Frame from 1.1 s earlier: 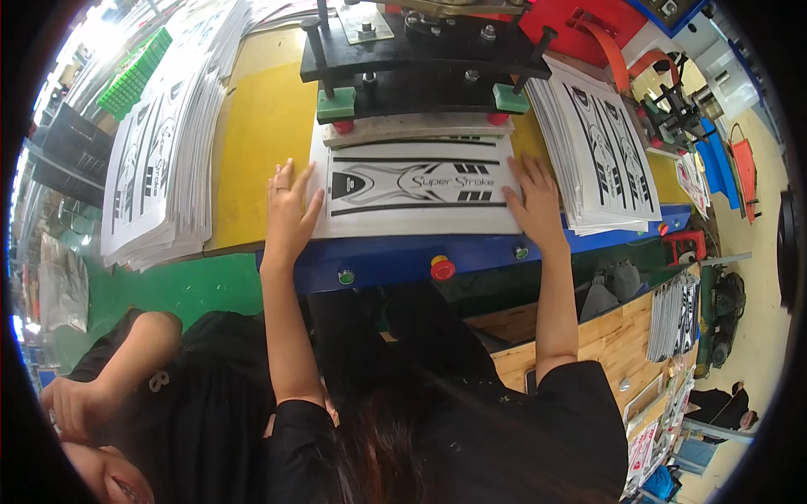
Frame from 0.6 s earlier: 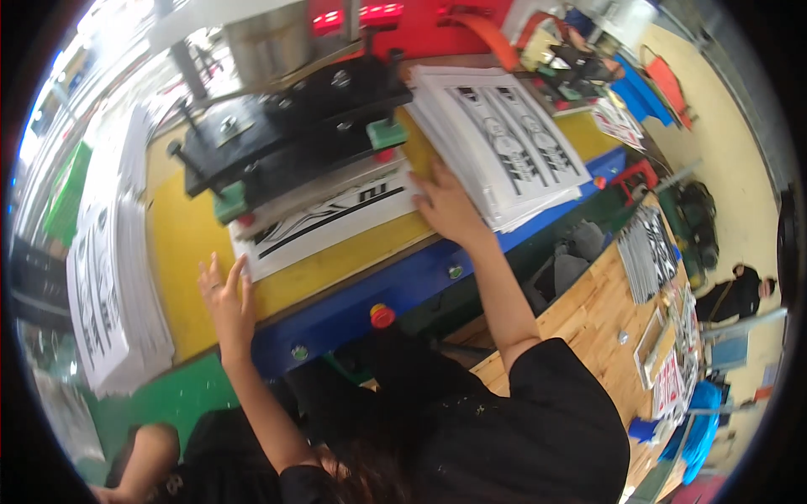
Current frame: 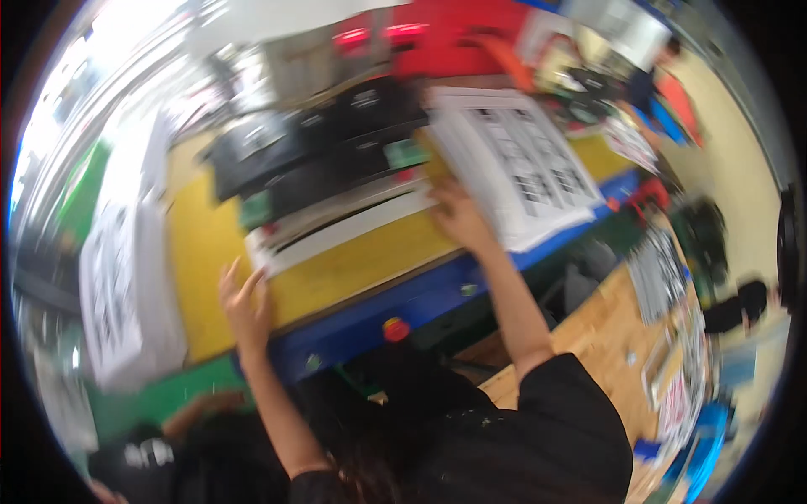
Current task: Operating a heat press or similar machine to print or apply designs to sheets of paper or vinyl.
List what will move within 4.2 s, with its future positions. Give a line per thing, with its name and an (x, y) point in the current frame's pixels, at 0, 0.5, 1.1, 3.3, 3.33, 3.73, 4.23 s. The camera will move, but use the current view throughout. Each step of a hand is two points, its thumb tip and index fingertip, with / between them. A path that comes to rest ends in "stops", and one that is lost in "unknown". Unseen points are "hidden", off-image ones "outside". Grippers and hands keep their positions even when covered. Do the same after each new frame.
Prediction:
white sheet with black Super Stroke print: (343, 231) (327, 246) (334, 238) (350, 230) (354, 226) (334, 236) (328, 233)
left hand: (264, 280)/(262, 269) (283, 272)/(282, 260) (274, 276)/(275, 260) (261, 285)/(258, 270) (267, 280)/(263, 265) (273, 279)/(271, 260) (277, 279)/(277, 260)
right hand: (440, 211)/(437, 196) (460, 193)/(451, 182) (455, 196)/(445, 187) (441, 205)/(433, 194) (446, 204)/(438, 192) (453, 201)/(444, 193) (459, 196)/(451, 191)

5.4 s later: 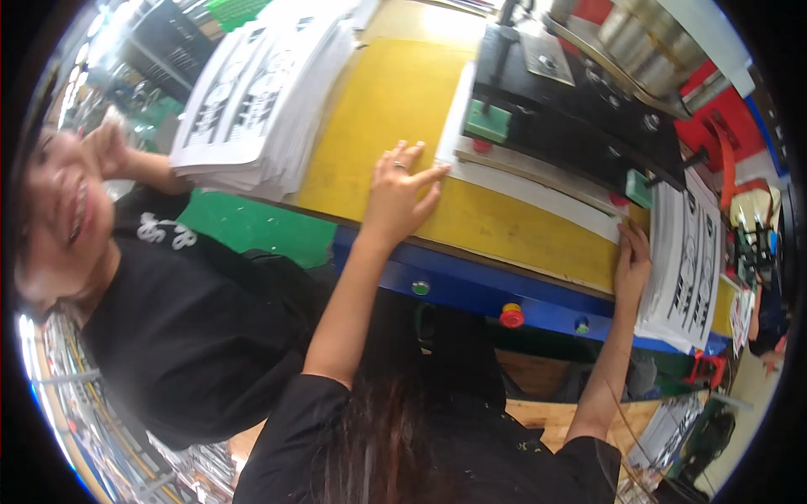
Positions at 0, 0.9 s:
white sheet with black Super Stroke print: (532, 194) (546, 234)
left hand: (435, 186)/(447, 168) (448, 203)/(466, 200)

